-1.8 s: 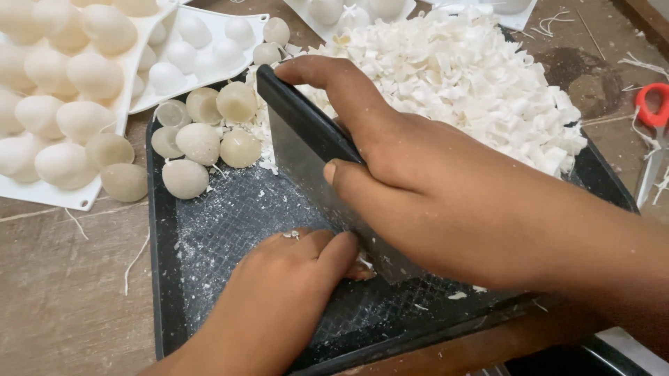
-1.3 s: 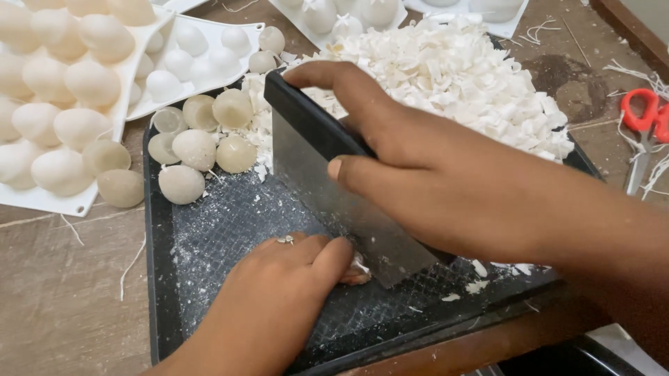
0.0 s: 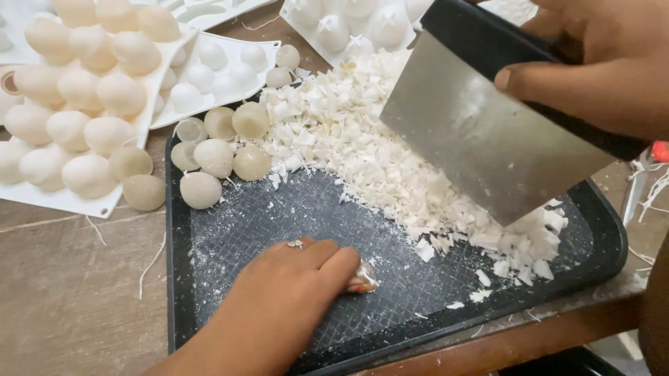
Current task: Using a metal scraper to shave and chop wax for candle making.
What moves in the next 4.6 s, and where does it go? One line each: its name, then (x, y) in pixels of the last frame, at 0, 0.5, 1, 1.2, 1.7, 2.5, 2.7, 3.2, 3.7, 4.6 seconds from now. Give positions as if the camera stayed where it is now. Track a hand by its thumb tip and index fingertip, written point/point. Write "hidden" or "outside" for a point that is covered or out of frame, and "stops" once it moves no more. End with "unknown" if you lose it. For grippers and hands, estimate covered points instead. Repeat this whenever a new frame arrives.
metal scraper with black handle: (500, 113) (477, 97) (451, 79) (414, 155) (391, 213) (392, 200) (393, 200) (388, 214) (339, 227) (403, 183)
left hand: (344, 290)/(343, 277) (363, 284)/(333, 273) (352, 293)/(329, 271) (345, 288)/(326, 271) (342, 285)/(336, 262) (332, 288)/(336, 271) (333, 289)/(337, 272) (372, 294)/(339, 281) (359, 303)/(367, 265) (358, 288)/(346, 282)

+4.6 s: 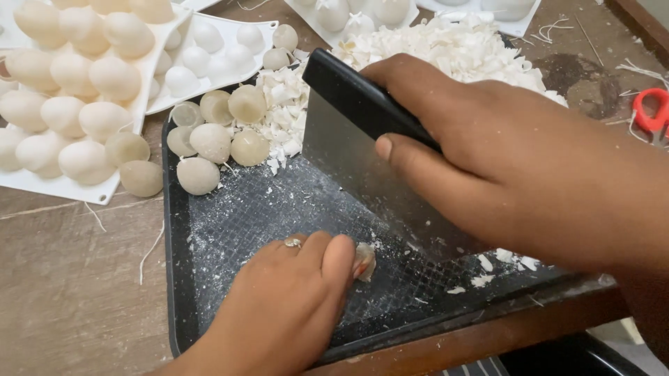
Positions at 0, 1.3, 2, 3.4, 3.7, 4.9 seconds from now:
metal scraper with black handle: (389, 167) (374, 204) (315, 188) (351, 191) (370, 188) (384, 183)
left hand: (346, 275)/(335, 270) (344, 278)/(340, 264) (329, 280)/(341, 237) (359, 280)/(344, 269) (354, 279)/(347, 263) (363, 280)/(345, 268)
right hand: (379, 155)/(373, 97) (358, 189)/(353, 141) (346, 228)/(330, 167) (362, 186)/(347, 123) (370, 166)/(349, 115) (351, 142)/(345, 121)

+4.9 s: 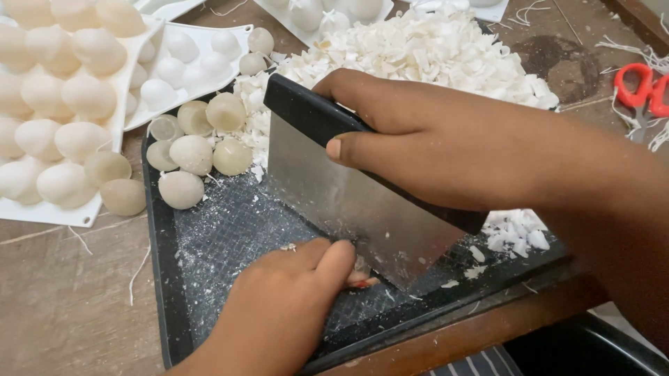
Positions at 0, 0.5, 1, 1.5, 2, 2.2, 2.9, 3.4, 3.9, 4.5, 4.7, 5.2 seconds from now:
metal scraper with black handle: (364, 186) (374, 185) (377, 181) (369, 189) (279, 196) (297, 193) (377, 180) (381, 176) (357, 203) (385, 186) (377, 189) (294, 201)
left hand: (354, 284)/(335, 274) (359, 284)/(332, 274) (359, 282)/(334, 274) (355, 282)/(334, 272) (331, 285)/(334, 276) (338, 284)/(342, 271) (353, 285)/(333, 275) (354, 285)/(335, 277) (344, 282)/(342, 269) (358, 284)/(339, 274) (351, 285)/(340, 272) (340, 285)/(349, 260)
right hand: (326, 148)/(323, 128) (334, 132)/(333, 111) (340, 126)/(342, 105) (333, 142)/(331, 125) (320, 230)/(320, 183) (315, 210)/(306, 166) (359, 139)/(299, 53) (349, 128)/(308, 45) (329, 166)/(279, 90) (349, 143)/(301, 57) (341, 149)/(295, 71) (310, 197)/(241, 103)

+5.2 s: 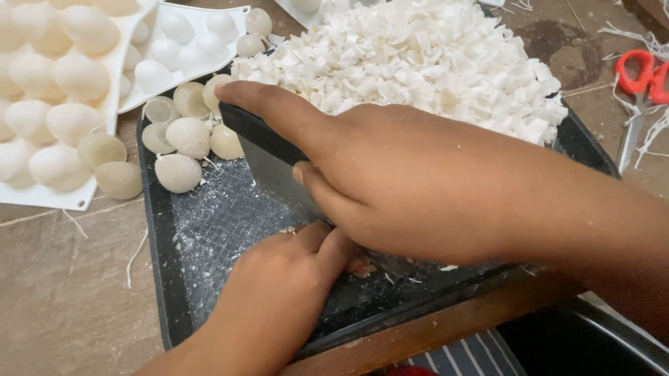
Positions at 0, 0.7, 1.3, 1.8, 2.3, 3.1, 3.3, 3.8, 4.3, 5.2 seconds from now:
metal scraper with black handle: (293, 183) (347, 186) (393, 101) (388, 102) (355, 161) (340, 179) (328, 182) (324, 171) (322, 159) (351, 168)
small translucent wax piece: (363, 263) (361, 260) (347, 253) (341, 237) (319, 246) (332, 250) (333, 250) (329, 247) (334, 246) (338, 249)
left hand: (339, 271)/(347, 246) (341, 268)/(348, 255) (361, 275)/(323, 253) (341, 261)/(320, 248) (331, 278)/(291, 239) (332, 271)/(305, 253) (331, 270)/(306, 257) (345, 279)/(306, 263) (345, 278)/(315, 263) (347, 274)/(317, 270)
right hand: (309, 178)/(239, 82) (329, 148)/(287, 66) (407, 55)/outside (404, 57)/outside (361, 134)/(326, 36) (347, 163)/(310, 56) (346, 188)/(295, 53) (335, 175)/(278, 46) (350, 177)/(290, 37) (352, 159)/(310, 55)

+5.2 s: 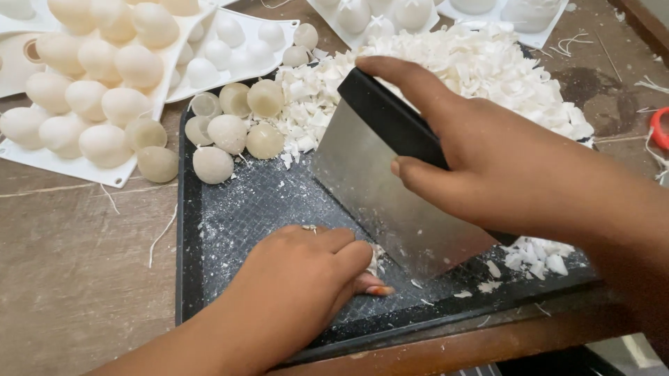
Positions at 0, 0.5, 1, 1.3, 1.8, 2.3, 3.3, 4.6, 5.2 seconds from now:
metal scraper with black handle: (399, 180) (390, 172) (380, 178) (371, 186) (362, 187) (355, 195) (375, 179) (380, 181) (370, 179)
left hand: (382, 286)/(351, 277) (379, 281)/(353, 275) (379, 280)/(356, 273) (380, 281)/(355, 275) (382, 282)/(357, 275) stops
right hand: (402, 171)/(374, 63) (406, 173)/(370, 47) (394, 181)/(342, 58) (383, 186)/(326, 66) (387, 172)/(313, 78) (373, 190)/(309, 89) (389, 187)/(335, 61) (386, 176)/(332, 62) (383, 187)/(323, 64)

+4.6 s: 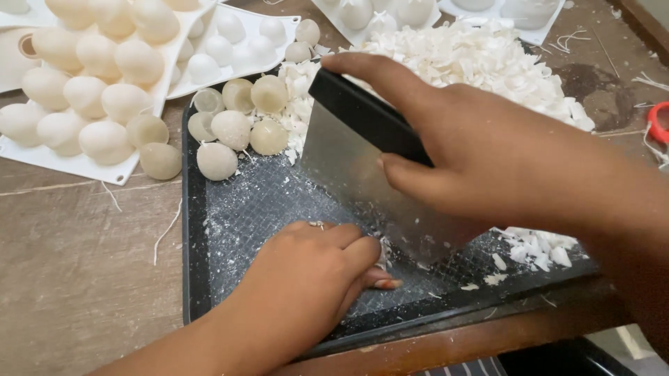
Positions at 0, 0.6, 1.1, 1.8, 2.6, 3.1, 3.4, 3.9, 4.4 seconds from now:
metal scraper with black handle: (382, 175) (372, 174) (374, 174) (379, 177) (372, 188) (341, 182) (383, 184) stops
right hand: (388, 170)/(333, 59) (385, 181)/(324, 60) (385, 182)/(327, 58) (392, 185)/(332, 62) (383, 196)/(320, 85) (369, 202)/(299, 95) (387, 184)/(343, 73) (400, 194)/(349, 59) (386, 183)/(325, 72)

